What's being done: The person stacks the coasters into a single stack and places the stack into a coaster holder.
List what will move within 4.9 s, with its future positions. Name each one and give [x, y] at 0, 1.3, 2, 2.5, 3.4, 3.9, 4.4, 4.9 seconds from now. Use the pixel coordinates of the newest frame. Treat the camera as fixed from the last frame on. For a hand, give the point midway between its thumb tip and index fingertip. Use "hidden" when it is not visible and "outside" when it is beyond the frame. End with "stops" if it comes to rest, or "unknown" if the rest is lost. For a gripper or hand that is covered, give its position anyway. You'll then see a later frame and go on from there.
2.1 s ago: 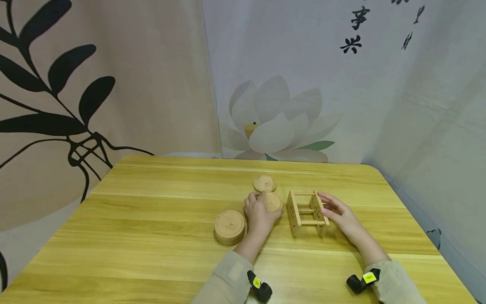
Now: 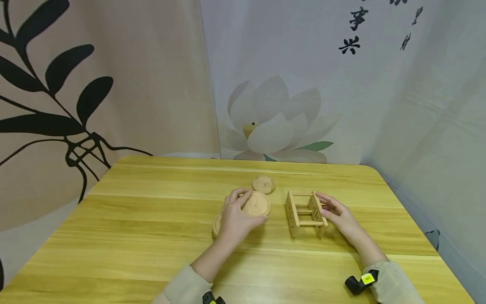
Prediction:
round wooden coaster: [257, 205] [229, 217] [228, 221] stops
left hand: [255, 203] [229, 216] [227, 221] [227, 222] [230, 213] [245, 208] [264, 199] [268, 192]

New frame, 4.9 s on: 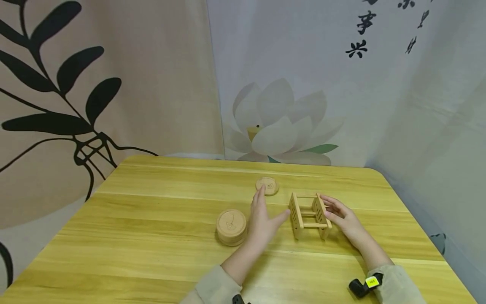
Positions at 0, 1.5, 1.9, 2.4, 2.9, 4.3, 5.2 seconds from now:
round wooden coaster: [268, 186] [268, 186] [268, 186] [268, 188] [269, 188] [272, 189] [279, 176]
left hand: [271, 196] [265, 188] [265, 185] [265, 184] [265, 185] [269, 186] [277, 173]

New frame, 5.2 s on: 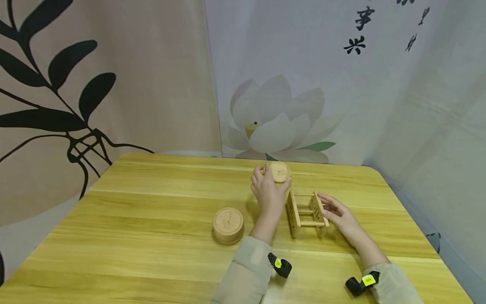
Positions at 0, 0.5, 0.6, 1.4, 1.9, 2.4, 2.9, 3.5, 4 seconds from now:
round wooden coaster: [278, 172] [283, 172] [283, 172] [283, 178] [274, 189] [259, 194] [238, 200] [227, 210] [224, 216]
left hand: [275, 170] [279, 168] [280, 169] [279, 177] [272, 187] [257, 193] [236, 200] [224, 209] [221, 214]

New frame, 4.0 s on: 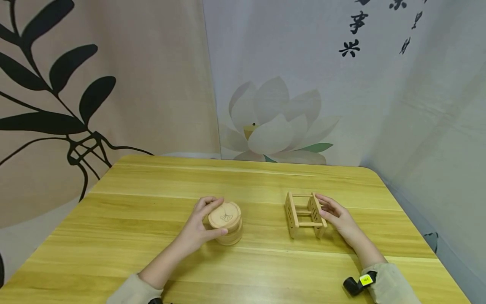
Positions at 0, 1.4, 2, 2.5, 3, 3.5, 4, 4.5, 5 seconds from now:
right hand: [313, 202] [314, 202] [314, 202] [314, 202] [315, 201] [322, 196] [321, 191] [304, 200] [282, 214]

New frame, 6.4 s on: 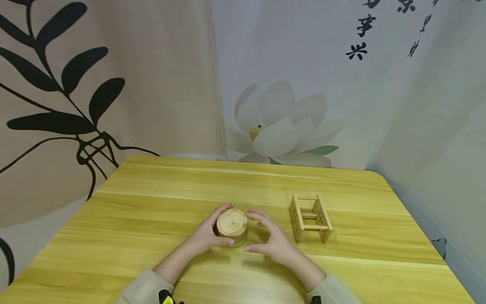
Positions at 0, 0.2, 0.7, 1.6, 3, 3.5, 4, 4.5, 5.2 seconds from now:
stack of round wooden coasters: [232, 228] [233, 228] [232, 227] [232, 227] [234, 227] [235, 225] [236, 225] [240, 220] [248, 213]
left hand: [228, 221] [229, 221] [230, 220] [232, 221] [234, 223] [235, 222] [237, 221] [238, 215] [243, 207]
right hand: [241, 230] [238, 229] [233, 229] [231, 230] [231, 230] [232, 228] [234, 227] [240, 221] [246, 211]

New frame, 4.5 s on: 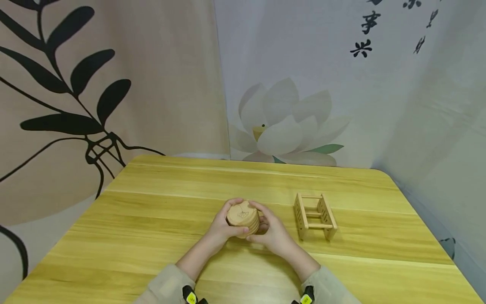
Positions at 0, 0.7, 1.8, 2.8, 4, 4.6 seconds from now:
stack of round wooden coasters: [244, 219] [252, 211] [262, 210] [264, 207] [277, 201] [281, 202]
left hand: [242, 214] [247, 206] [255, 204] [257, 202] [275, 195] [280, 196]
right hand: [244, 219] [250, 209] [254, 207] [255, 206] [266, 201] [269, 202]

